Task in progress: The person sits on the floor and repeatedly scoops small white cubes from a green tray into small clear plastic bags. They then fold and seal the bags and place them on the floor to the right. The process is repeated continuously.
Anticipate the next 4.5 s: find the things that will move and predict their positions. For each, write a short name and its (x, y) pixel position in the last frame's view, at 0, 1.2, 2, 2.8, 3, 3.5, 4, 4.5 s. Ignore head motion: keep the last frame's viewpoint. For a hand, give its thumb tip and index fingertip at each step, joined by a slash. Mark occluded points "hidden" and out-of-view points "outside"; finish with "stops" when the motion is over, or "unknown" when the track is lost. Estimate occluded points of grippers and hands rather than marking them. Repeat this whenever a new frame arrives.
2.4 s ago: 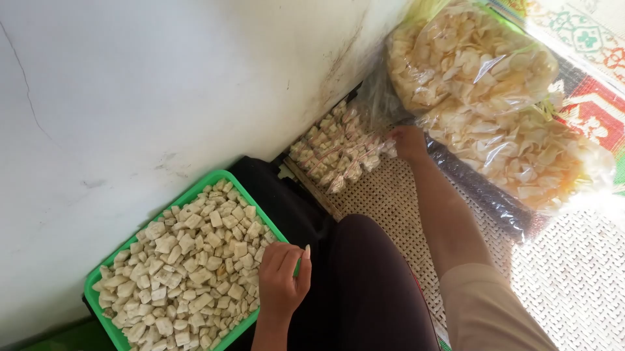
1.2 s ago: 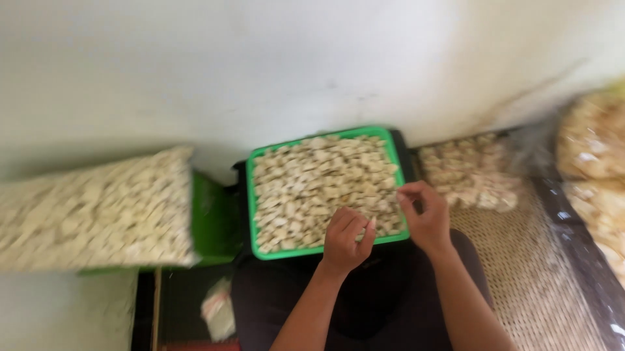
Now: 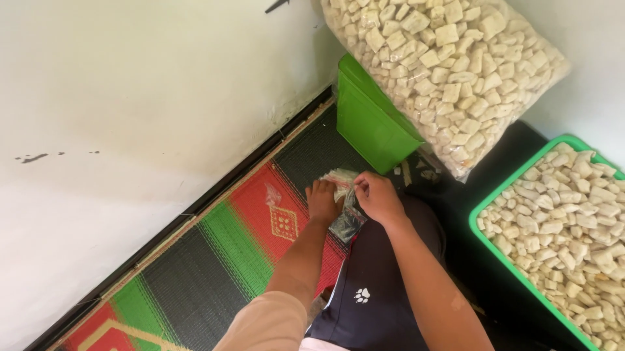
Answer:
small clear plastic zip bag: hidden (347, 181) (381, 189) (534, 292) (567, 322) outside outside outside
left hand: (343, 199)/(334, 192) (340, 181)/(342, 181) (386, 201)/(380, 201) (527, 298)/(522, 304) (553, 324)/(549, 325) outside/(611, 348) outside outside
right hand: (358, 188)/(356, 184) (358, 183)/(357, 179) (378, 208)/(380, 204) (514, 316)/(524, 311) (548, 343)/(554, 341) outside outside outside

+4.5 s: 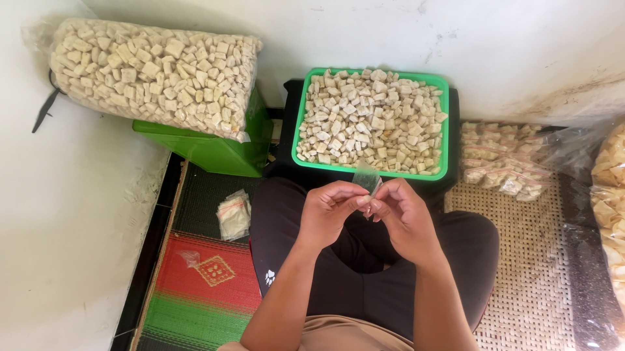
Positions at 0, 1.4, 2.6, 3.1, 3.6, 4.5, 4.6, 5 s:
small clear plastic zip bag: (367, 182) (367, 183) (364, 183) (367, 190) (372, 199) (378, 203) (369, 203) (377, 225)
left hand: (369, 200)/(369, 191) (367, 201)/(370, 189) (363, 199)/(364, 189) (366, 202)/(364, 178) (373, 189)/(365, 208) (386, 198)/(371, 209) (394, 230)/(380, 196) (392, 249)/(387, 211)
right hand: (372, 200)/(375, 199) (377, 197)/(380, 197) (375, 198)/(376, 197) (375, 194)/(375, 203) (374, 200)/(378, 200) (363, 237)/(372, 224) (363, 235)/(366, 216) (386, 254)/(386, 248)

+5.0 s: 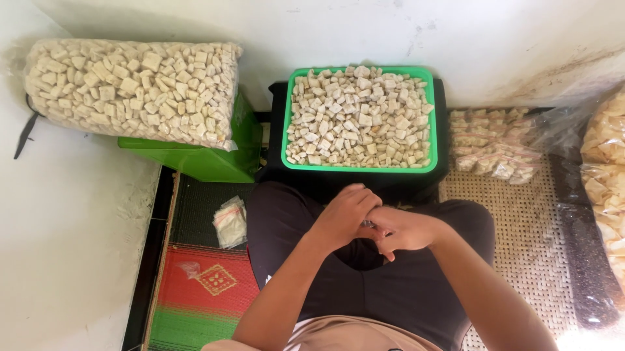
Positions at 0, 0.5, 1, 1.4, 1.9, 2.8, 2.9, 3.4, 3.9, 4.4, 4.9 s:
small clear plastic zip bag: (368, 223) (365, 214) (349, 176) (341, 153) (340, 140) (341, 141) (341, 144) (339, 142) (342, 141) (340, 146) (349, 144)
left hand: (384, 246)/(377, 208) (384, 241)/(383, 209) (372, 181)/(347, 142) (355, 154)/(346, 141) (351, 139)/(341, 130) (354, 146)/(341, 134) (352, 149)/(340, 137) (350, 145)/(334, 134) (353, 144)/(337, 132) (347, 147)/(340, 137) (365, 157)/(344, 131)
right hand: (377, 251)/(378, 245) (355, 252)/(378, 242) (365, 211)/(346, 176) (350, 169)/(338, 149) (356, 146)/(352, 135) (348, 154)/(342, 149) (349, 157)/(344, 153) (374, 158)/(376, 150) (370, 143)/(371, 138) (341, 144)/(343, 142) (351, 129)/(358, 141)

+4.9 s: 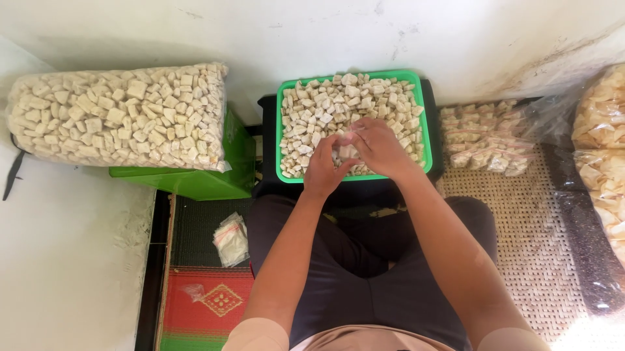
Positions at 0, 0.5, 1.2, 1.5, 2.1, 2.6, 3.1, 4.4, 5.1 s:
small clear plastic zip bag: (346, 149) (338, 149) (333, 153) (334, 153) stops
left hand: (363, 161)/(339, 136) (349, 153)/(336, 138) (345, 155)/(328, 138) (348, 149)/(333, 135) (348, 149)/(332, 135) (348, 149)/(333, 135) (349, 151)/(333, 139) (361, 157)/(338, 136) (347, 154)/(335, 134)
right hand: (346, 134)/(354, 146) (324, 160)/(339, 171) (324, 163)/(328, 154) (372, 132)/(371, 119) (363, 153)/(363, 140) (361, 166)/(358, 153) (335, 154)/(342, 152) (347, 145)/(352, 144) (337, 153)/(340, 154)

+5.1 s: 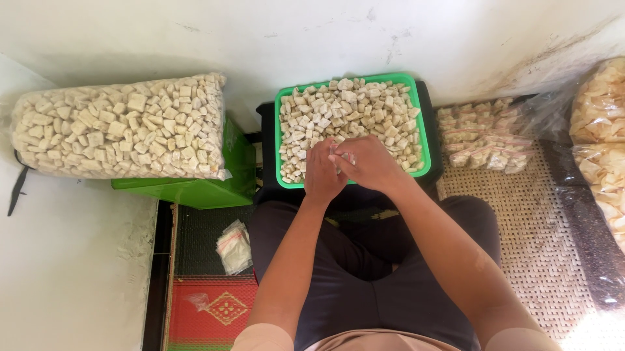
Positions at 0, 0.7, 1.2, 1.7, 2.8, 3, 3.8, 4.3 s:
small clear plastic zip bag: (336, 158) (335, 159) (338, 159) (336, 160) (342, 163) (342, 162) (350, 155) (345, 160)
left hand: (345, 158)/(332, 139) (350, 158)/(330, 143) (347, 160)/(335, 145) (343, 158)/(335, 143) (335, 147)/(335, 150) stops
right hand: (335, 158)/(337, 159) (373, 164)/(365, 156) (343, 165)/(339, 153) (338, 161)/(339, 159) (346, 161)/(343, 157) (350, 156)/(344, 157) (354, 143)/(355, 144) (348, 153)/(345, 153)

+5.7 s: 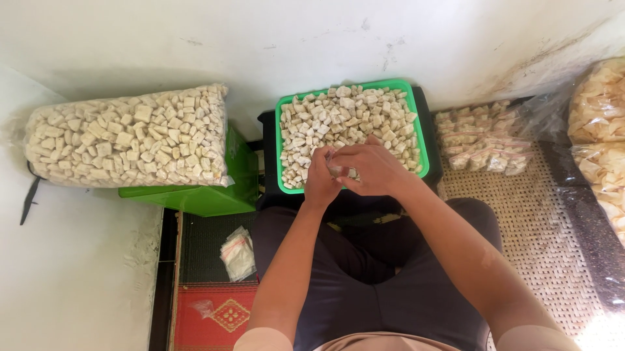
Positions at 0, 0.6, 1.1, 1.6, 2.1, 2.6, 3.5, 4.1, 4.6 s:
right hand: (339, 178)/(332, 168) (347, 166)/(344, 170) (355, 180)/(354, 174) (354, 178)/(355, 168) (344, 169)/(343, 162) (337, 169)/(338, 166) (341, 157)/(343, 159) (356, 146)/(357, 146) (362, 172)/(359, 168)

